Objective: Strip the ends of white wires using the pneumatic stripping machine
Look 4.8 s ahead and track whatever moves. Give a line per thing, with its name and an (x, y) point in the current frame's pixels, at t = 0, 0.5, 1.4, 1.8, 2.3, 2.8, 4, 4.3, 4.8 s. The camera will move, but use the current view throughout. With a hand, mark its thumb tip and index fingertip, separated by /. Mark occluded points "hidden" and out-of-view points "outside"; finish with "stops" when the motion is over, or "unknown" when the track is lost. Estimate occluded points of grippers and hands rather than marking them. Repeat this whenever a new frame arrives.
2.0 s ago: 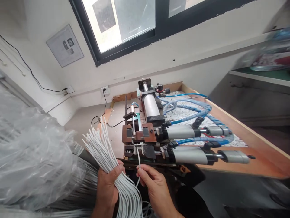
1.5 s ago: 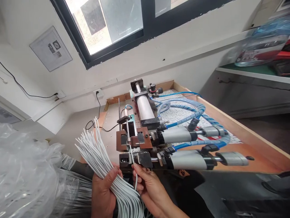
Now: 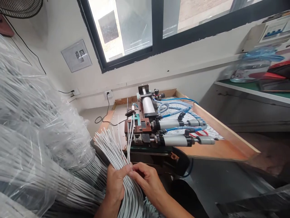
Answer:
bundle of white wires: (122, 170) (119, 161) (122, 160) (121, 165) (119, 163) (122, 163) stops
white wire: (130, 151) (138, 151) (140, 149) (137, 144) (142, 168) (140, 162) (147, 147) (143, 146) (153, 149)
white wire: hidden hidden (129, 145) (135, 144) (138, 147) (136, 144) (139, 146) (140, 146) (149, 148)
white wire: hidden hidden hidden hidden hidden hidden (127, 147) (131, 148) (138, 149)
left hand: (131, 164)/(128, 161) (125, 155)/(122, 154) (132, 158)/(130, 156) (132, 163)/(129, 161) (128, 160)/(123, 157) (131, 160)/(127, 158) (131, 162)/(126, 160) (134, 164)/(131, 162) (131, 162)/(128, 161)
right hand: (130, 171)/(128, 173) (137, 153)/(136, 160) (135, 145)/(132, 152) (133, 149)/(133, 156) (138, 147)/(135, 151) (135, 144)/(133, 149) (135, 147)/(133, 151) (132, 148)/(130, 152) (138, 150)/(136, 155)

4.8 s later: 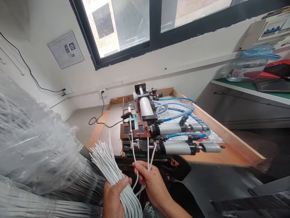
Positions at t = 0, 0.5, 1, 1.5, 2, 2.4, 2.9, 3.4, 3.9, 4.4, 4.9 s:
bundle of white wires: (118, 180) (114, 181) (115, 179) (113, 181) (112, 188) (116, 190) (107, 184) (114, 182) (118, 175) (115, 164) (117, 162)
white wire: (152, 160) (154, 160) (153, 159) (154, 172) (172, 212) (176, 213) outside hidden hidden hidden hidden
white wire: (148, 159) (150, 159) (151, 156) (151, 169) (167, 202) (173, 208) (150, 205) hidden hidden hidden hidden
white wire: (135, 160) (136, 162) (135, 160) (136, 171) (138, 207) (140, 209) hidden hidden hidden hidden hidden
left hand: (127, 177)/(123, 175) (128, 180)/(123, 178) (128, 178)/(123, 176) (122, 174)/(120, 171) (122, 181)/(119, 174) (125, 183)/(120, 174) (116, 174)/(115, 173) (124, 175)/(119, 171) (129, 171)/(126, 167) (125, 160)/(121, 157) (126, 157)/(122, 154)
right hand: (135, 162)/(133, 167) (136, 163)/(133, 167) (136, 161)/(133, 165) (137, 175)/(134, 179) outside outside (159, 217)/outside (144, 183)/(148, 169) (132, 177)/(127, 170) (134, 158)/(133, 164) (134, 150)/(133, 155)

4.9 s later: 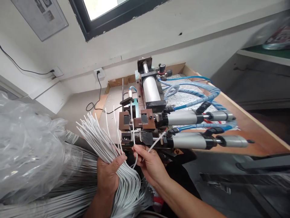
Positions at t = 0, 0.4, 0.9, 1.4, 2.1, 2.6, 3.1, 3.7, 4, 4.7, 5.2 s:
bundle of white wires: (114, 160) (116, 168) (114, 174) (114, 174) (115, 173) (111, 170) (112, 167) (111, 165) (111, 166) (111, 169) (109, 165)
left hand: (125, 154)/(120, 151) (129, 167)/(123, 160) (124, 168)/(120, 165) (123, 168)/(118, 162) (126, 166)/(120, 162) (120, 162)/(117, 158) (123, 161)/(117, 156) (121, 160)/(117, 154) (121, 162)/(117, 157) (122, 161)/(116, 157) (119, 157)/(113, 151)
right hand: (134, 145)/(133, 149) (132, 146)/(129, 153) (135, 160)/(133, 163) (136, 159)/(136, 167) (135, 165)/(131, 160) (132, 151)/(127, 156) (132, 146)/(129, 151) (134, 149)/(134, 154) (133, 146)/(133, 152) (129, 163)/(127, 169) (132, 147)/(132, 152)

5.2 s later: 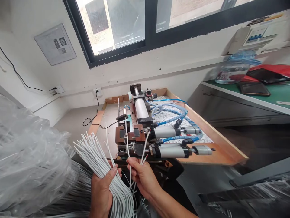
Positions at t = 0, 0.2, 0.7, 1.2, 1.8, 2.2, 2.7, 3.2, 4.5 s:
bundle of white wires: (108, 176) (107, 176) (109, 177) (110, 176) (116, 185) (114, 185) (113, 186) (111, 183) (112, 179)
bunch of stripped white wires: hidden hidden (146, 170) (145, 166) (141, 170) (143, 172) (142, 176) (145, 169) (144, 165)
left hand: (117, 167)/(111, 162) (117, 167)/(111, 163) (119, 169)/(113, 164) (120, 168)/(115, 163) (130, 185)/(128, 182) (124, 179)/(122, 177) (127, 181)/(125, 176) (122, 176)/(118, 174) (122, 173)/(118, 171)
right hand: (128, 158)/(128, 163) (125, 163)/(123, 166) (130, 166)/(129, 170) (131, 161)/(132, 165) (128, 167)/(125, 169) (128, 170)/(127, 175) (126, 173)/(125, 179) (130, 164)/(129, 167) (131, 161)/(132, 168)

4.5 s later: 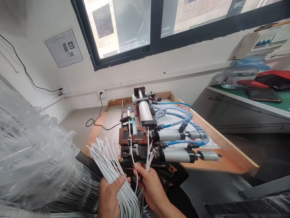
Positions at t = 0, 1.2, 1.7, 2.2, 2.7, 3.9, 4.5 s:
bunch of stripped white wires: (148, 168) (136, 169) (146, 171) (146, 175) (144, 169) (141, 166) (145, 175)
left hand: (126, 174)/(122, 172) (128, 177)/(126, 171) (126, 175)/(121, 171) (121, 174)/(119, 169) (123, 177)/(118, 171) (121, 174)/(120, 173) (124, 178)/(125, 179)
right hand: (134, 163)/(135, 170) (126, 166)/(125, 171) (132, 165)/(132, 172) (131, 170)/(129, 174) (132, 165)/(130, 170) (131, 157)/(129, 160) (133, 168)/(129, 172)

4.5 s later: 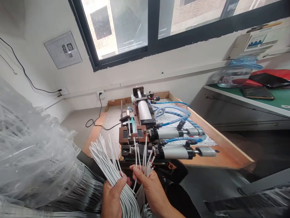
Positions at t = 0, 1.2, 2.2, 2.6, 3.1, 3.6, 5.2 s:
bundle of white wires: (116, 182) (115, 180) (115, 179) (115, 177) (116, 179) (116, 180) (127, 215)
bunch of stripped white wires: (146, 172) (146, 168) (145, 165) (146, 164) (139, 165) (147, 169) hidden
left hand: (126, 175)/(126, 176) (125, 175)/(123, 172) (128, 175)/(124, 172) (126, 174)/(122, 171) (129, 179)/(125, 176) (129, 177)/(124, 175) (137, 206)/(131, 191)
right hand: (133, 166)/(130, 170) (134, 164)/(133, 167) (134, 161)/(133, 164) (135, 158)/(135, 162) (129, 160)/(128, 166) (134, 165)/(135, 170) outside

